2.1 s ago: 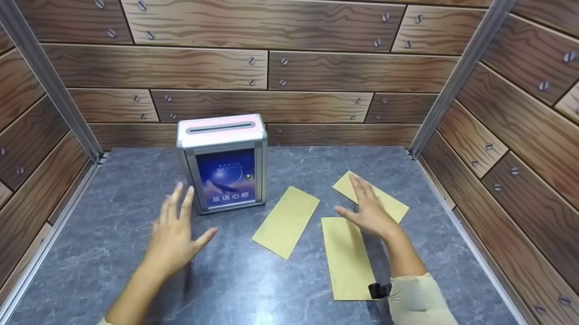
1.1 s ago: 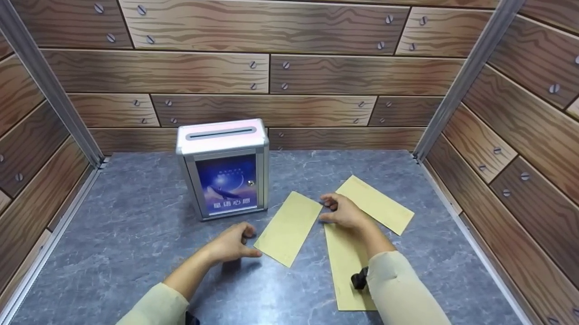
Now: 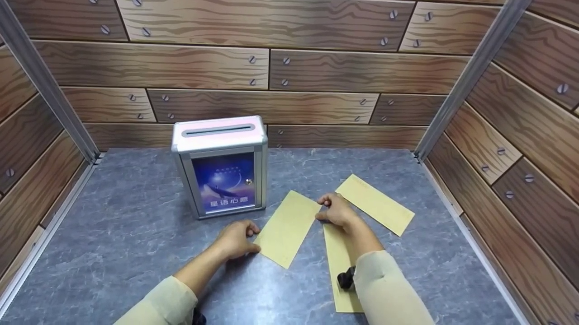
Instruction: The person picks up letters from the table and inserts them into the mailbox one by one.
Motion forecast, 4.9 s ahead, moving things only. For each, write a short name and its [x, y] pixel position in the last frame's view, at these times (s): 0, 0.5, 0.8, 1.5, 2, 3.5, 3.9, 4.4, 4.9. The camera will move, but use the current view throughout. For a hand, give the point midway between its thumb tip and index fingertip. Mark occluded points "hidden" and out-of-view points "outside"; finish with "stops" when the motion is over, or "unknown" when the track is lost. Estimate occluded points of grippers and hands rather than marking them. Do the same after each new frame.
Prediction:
tan paper envelope: [289, 228] [289, 230] [288, 229] [290, 225] [290, 226] [288, 224] [280, 228] [269, 214] [269, 204]
left hand: [269, 245] [269, 246] [269, 246] [269, 245] [268, 250] [279, 232] [270, 204] [257, 189] [255, 185]
right hand: [325, 213] [327, 214] [327, 213] [330, 207] [331, 206] [325, 184] [317, 185] [306, 191] [308, 178]

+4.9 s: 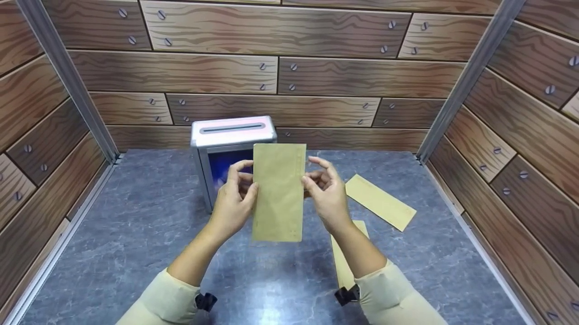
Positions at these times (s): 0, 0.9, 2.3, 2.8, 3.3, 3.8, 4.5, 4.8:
tan paper envelope: [279, 192] [266, 179] [253, 131] [246, 107] [241, 94] [236, 99] [241, 109] [234, 113]
left hand: [265, 178] [252, 169] [234, 127] [225, 105] [222, 96] [219, 99] [223, 108] [218, 107]
right hand: [314, 172] [299, 163] [290, 122] [286, 97] [281, 88] [275, 94] [275, 99] [269, 102]

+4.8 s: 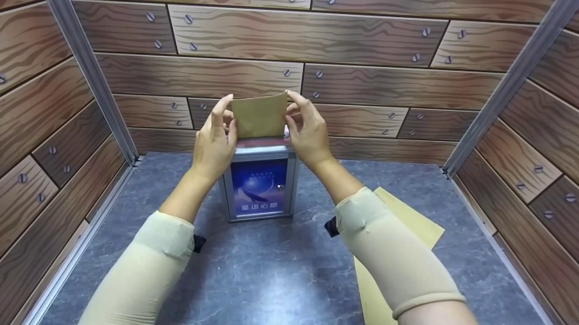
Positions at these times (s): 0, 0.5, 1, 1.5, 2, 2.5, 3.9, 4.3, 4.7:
left hand: [243, 115] [247, 118] [248, 126] [247, 136] [247, 139] [260, 153] [342, 262] [359, 279] [367, 289]
right hand: [296, 112] [297, 113] [294, 123] [290, 133] [298, 132] [336, 141] [390, 232] [388, 242] [387, 245]

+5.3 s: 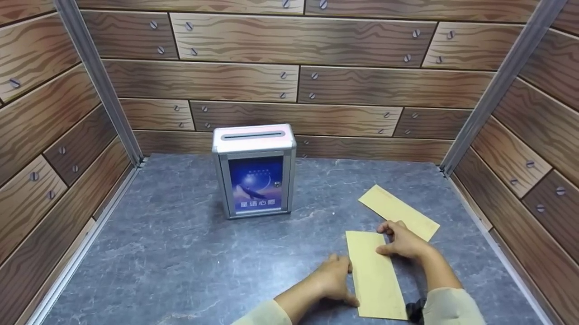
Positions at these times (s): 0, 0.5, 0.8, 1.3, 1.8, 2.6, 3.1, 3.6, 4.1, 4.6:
tan paper envelope: [375, 273] [376, 273] [374, 273] [374, 272] [372, 271] [373, 266] [375, 258] [372, 244] [365, 237] [348, 241]
left hand: [362, 289] [362, 289] [361, 290] [362, 285] [361, 287] [365, 278] [363, 274] [355, 261] [348, 239] [329, 212]
right hand: [383, 245] [385, 246] [385, 239] [387, 237] [393, 237] [397, 233] [401, 223] [398, 209] [388, 203] [372, 205]

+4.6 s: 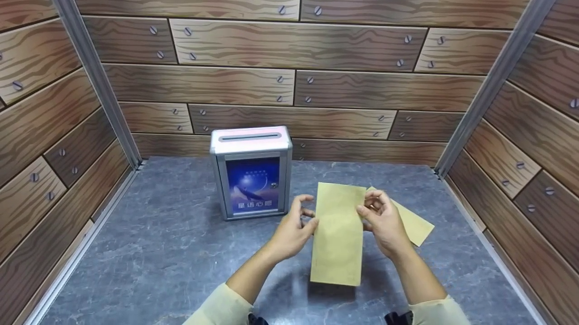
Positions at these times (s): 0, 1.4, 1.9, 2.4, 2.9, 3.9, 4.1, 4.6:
tan paper envelope: [338, 234] [318, 216] [313, 204] [296, 186] [287, 156] [265, 107] [261, 104] [255, 109]
left hand: [324, 212] [304, 191] [296, 182] [277, 170] [268, 145] [245, 102] [242, 100] [237, 106]
right hand: [366, 205] [348, 191] [342, 183] [326, 169] [323, 147] [305, 97] [300, 96] [292, 102]

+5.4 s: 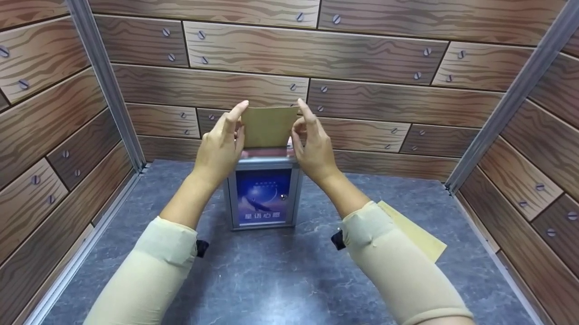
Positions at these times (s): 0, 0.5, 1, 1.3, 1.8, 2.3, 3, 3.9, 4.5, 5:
tan paper envelope: [270, 132] [271, 135] [270, 137] [269, 140] [269, 144] hidden hidden hidden hidden hidden
left hand: [254, 122] [259, 127] [260, 135] [259, 141] [258, 148] [258, 151] [288, 176] [348, 216] [369, 222] [374, 227]
right hand: [305, 123] [307, 126] [303, 133] [301, 138] [297, 147] [298, 146] [337, 165] [410, 215] [442, 244] [440, 250]

